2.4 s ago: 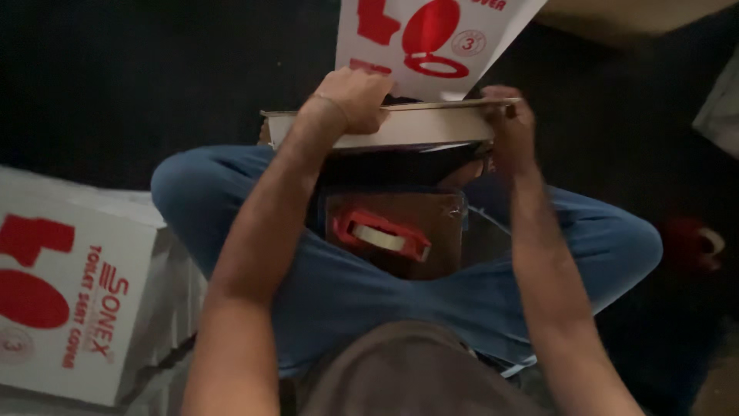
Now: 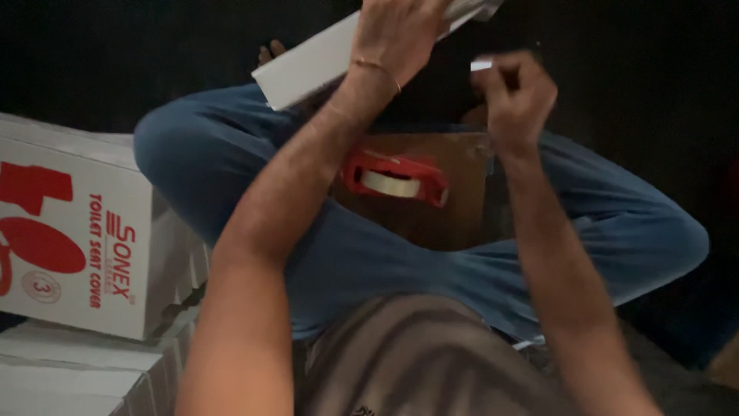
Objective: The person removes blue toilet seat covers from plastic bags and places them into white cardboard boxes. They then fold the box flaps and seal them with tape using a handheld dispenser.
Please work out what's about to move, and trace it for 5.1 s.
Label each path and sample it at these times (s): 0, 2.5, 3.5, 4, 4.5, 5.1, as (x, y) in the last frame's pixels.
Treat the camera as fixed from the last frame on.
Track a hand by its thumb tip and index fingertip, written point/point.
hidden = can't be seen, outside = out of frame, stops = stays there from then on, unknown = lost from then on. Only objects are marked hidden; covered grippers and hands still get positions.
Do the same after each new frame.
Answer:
white Sonex cardboard box: (352, 52) (295, 67) (295, 99) (63, 293) outside outside
left hand: (439, 19)/outside (336, 54)/(321, 0) (383, 24)/(364, 4) unknown
right hand: (484, 74)/(489, 81) (344, 40)/(353, 53) (567, 71)/(588, 73) unknown

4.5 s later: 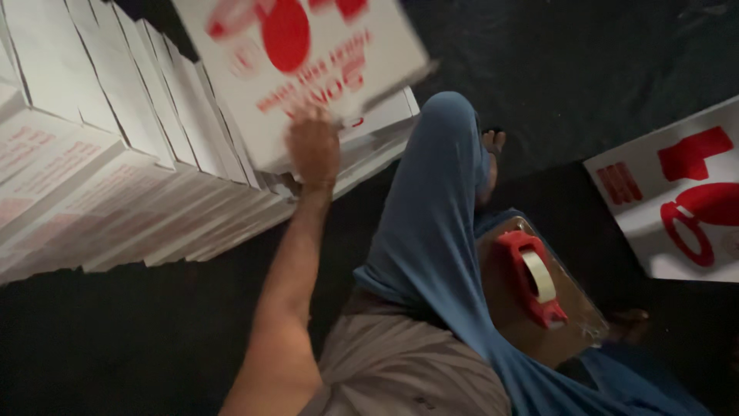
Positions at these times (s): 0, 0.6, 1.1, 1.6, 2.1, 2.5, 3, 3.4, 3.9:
white Sonex cardboard box: (303, 58) (306, 68) (307, 63) (347, 77) (389, 104) stops
white Sonex cardboard box: (684, 191) (684, 191) (684, 191) (684, 191) (684, 191) outside (612, 269) (612, 269) (619, 274)
left hand: (328, 131)/(323, 108) (291, 125)/(262, 143) (307, 141)/(245, 121) (388, 147)/(404, 106) (691, 122)/outside outside (651, 278)/(643, 270) (592, 189)/(589, 174) (608, 183)/(601, 150)
right hand: (731, 326)/(724, 338) (723, 347)/(724, 365) (703, 335)/(705, 350) (677, 366)/(685, 372) (727, 385)/(723, 389) outside (705, 345)/(714, 359) (726, 353)/(734, 343) (715, 342)/(728, 336)

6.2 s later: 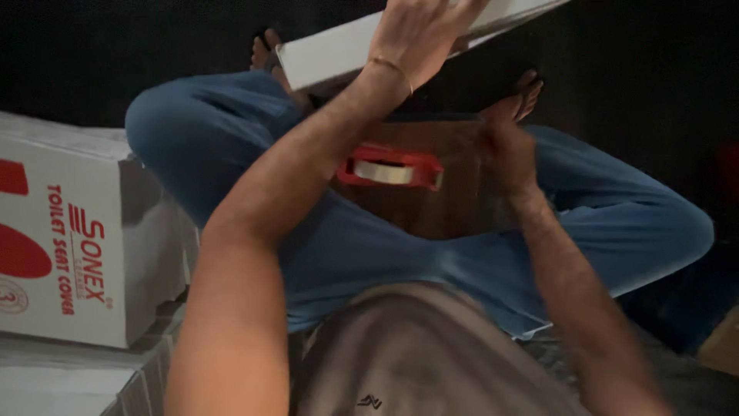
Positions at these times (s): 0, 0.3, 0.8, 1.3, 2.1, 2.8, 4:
white Sonex cardboard box: hidden (431, 38) (435, 25) (473, 9) (481, 2) (496, 13) hidden
right hand: (474, 136)/(479, 135) (494, 29)/(487, 36) (478, 67)/(482, 66) (427, 185)/(418, 178) (469, 146)/(472, 137) (434, 42)/(442, 47) (539, 75)/(552, 85)

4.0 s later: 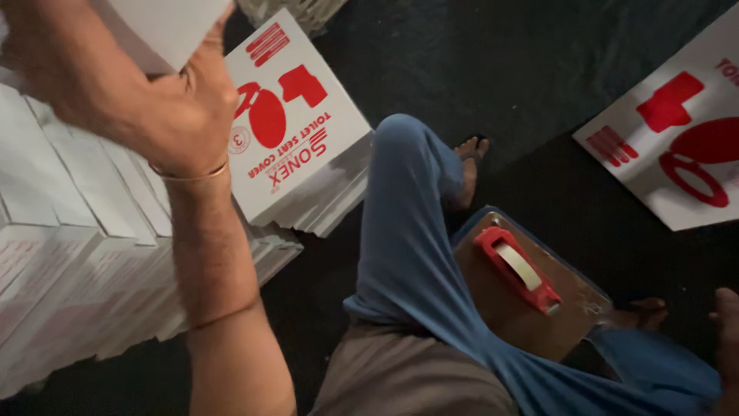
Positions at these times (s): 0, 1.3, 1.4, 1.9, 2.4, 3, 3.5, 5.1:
white Sonex cardboard box: (156, 29) (271, 99) (271, 113) (302, 132) stops
white Sonex cardboard box: (679, 136) (679, 136) (679, 136) (679, 136) outside outside (710, 200) (691, 238)
left hand: (214, 20)/outside (254, 154)/(214, 156) (273, 135)/(227, 124) (614, 129)/(620, 105) (621, 144)/(624, 123) (607, 157)/(609, 142) (615, 142)/(584, 115) (591, 168)/(572, 161)
right hand: (700, 307)/(707, 325) (680, 300)/(693, 313) (672, 287)/(686, 295) outside outside outside (691, 223)/(689, 218) outside

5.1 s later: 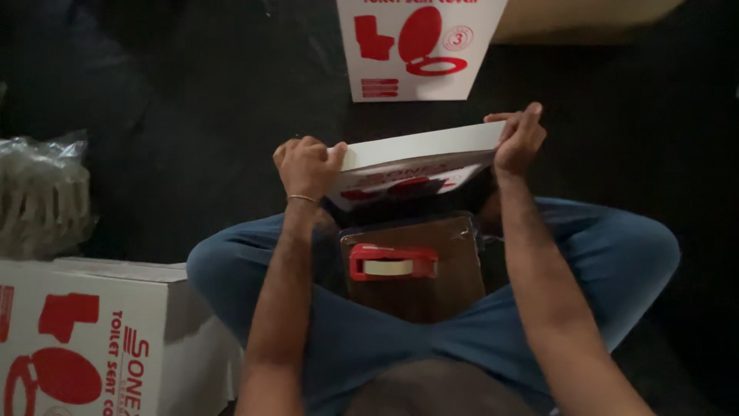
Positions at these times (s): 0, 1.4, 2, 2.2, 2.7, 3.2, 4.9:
white Sonex cardboard box: (413, 168) (392, 173) (400, 169) (395, 164) (374, 164) hidden (333, 133)
left hand: (344, 149)/(331, 155) (427, 163)/(433, 135) (418, 166)/(450, 148) (421, 164)/(429, 130) (363, 187)/(344, 148) unknown
right hand: (539, 109)/(509, 130) (460, 256)/(458, 252) (454, 161)/(453, 170) (451, 168)/(459, 167) (426, 274)/(425, 271) (455, 267)/(458, 267) (491, 174)/(506, 179)

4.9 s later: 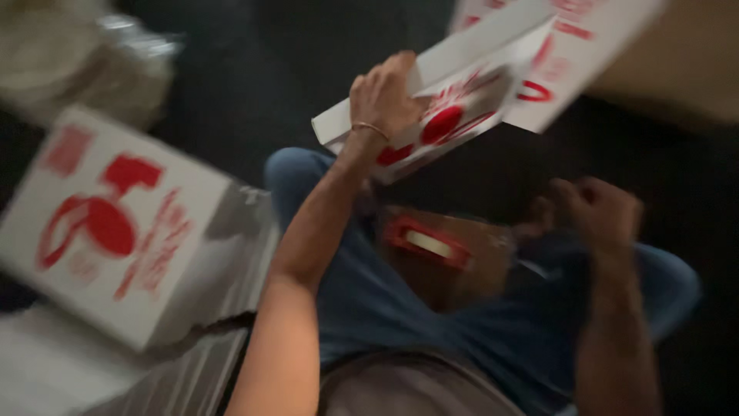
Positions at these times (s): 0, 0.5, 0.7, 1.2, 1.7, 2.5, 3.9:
white Sonex cardboard box: (445, 98) outside (39, 188) (154, 210) stops
white Sonex cardboard box: (572, 52) (572, 52) (572, 52) (572, 52) (546, 15) (500, 151) (505, 146)
left hand: (432, 98)/(414, 64) outside (77, 253)/(27, 247) (263, 171)/(231, 156) (442, 80)/(435, 61) (429, 117)/(406, 102) (453, 130)/(433, 125)

